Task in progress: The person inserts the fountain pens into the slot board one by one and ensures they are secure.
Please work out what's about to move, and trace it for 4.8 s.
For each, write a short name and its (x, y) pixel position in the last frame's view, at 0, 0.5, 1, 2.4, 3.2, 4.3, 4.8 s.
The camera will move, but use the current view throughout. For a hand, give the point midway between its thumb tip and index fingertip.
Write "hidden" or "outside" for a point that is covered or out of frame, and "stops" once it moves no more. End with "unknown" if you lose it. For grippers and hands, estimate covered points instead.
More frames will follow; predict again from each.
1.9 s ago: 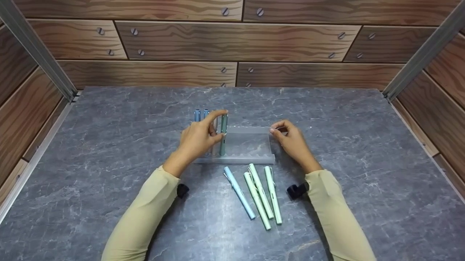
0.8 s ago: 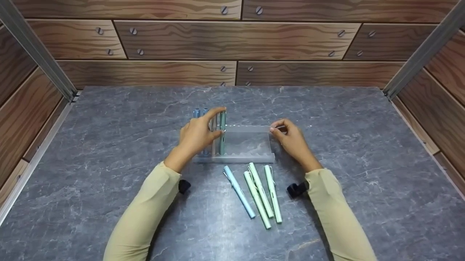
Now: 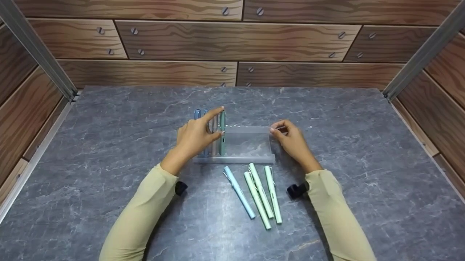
left hand: (231, 125) (237, 137) (241, 151) (236, 174) (236, 179) stops

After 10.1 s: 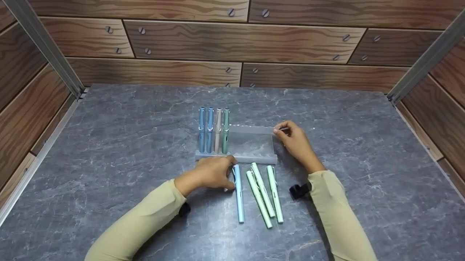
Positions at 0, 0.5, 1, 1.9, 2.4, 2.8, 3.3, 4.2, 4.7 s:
light blue fountain pen: (239, 193) (239, 193) (243, 190) (242, 190) (240, 185) (235, 176) (234, 170) (233, 149) (234, 138)
left hand: (242, 178) (244, 178) (248, 175) (249, 175) (249, 170) (245, 163) (242, 156) (239, 137) (239, 128)

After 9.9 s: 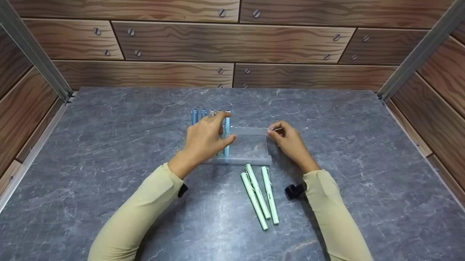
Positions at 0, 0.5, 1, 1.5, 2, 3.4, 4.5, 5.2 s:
left hand: (241, 130) (252, 149) (256, 166) (257, 176) (256, 181) (256, 186) (251, 188) (250, 190)

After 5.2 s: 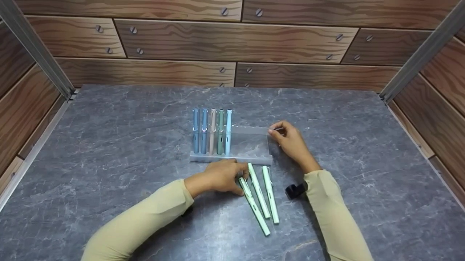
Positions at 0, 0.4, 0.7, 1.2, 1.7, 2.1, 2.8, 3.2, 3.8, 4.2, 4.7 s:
light green fountain pen: (254, 206) (258, 207) (259, 208) (259, 208) (260, 204) (258, 197) (253, 182) (248, 172) (243, 159) (240, 147) (237, 138)
left hand: (251, 189) (249, 191) (248, 192) (248, 192) (251, 189) (252, 181) (252, 166) (249, 154) (245, 142) (244, 133) (242, 126)

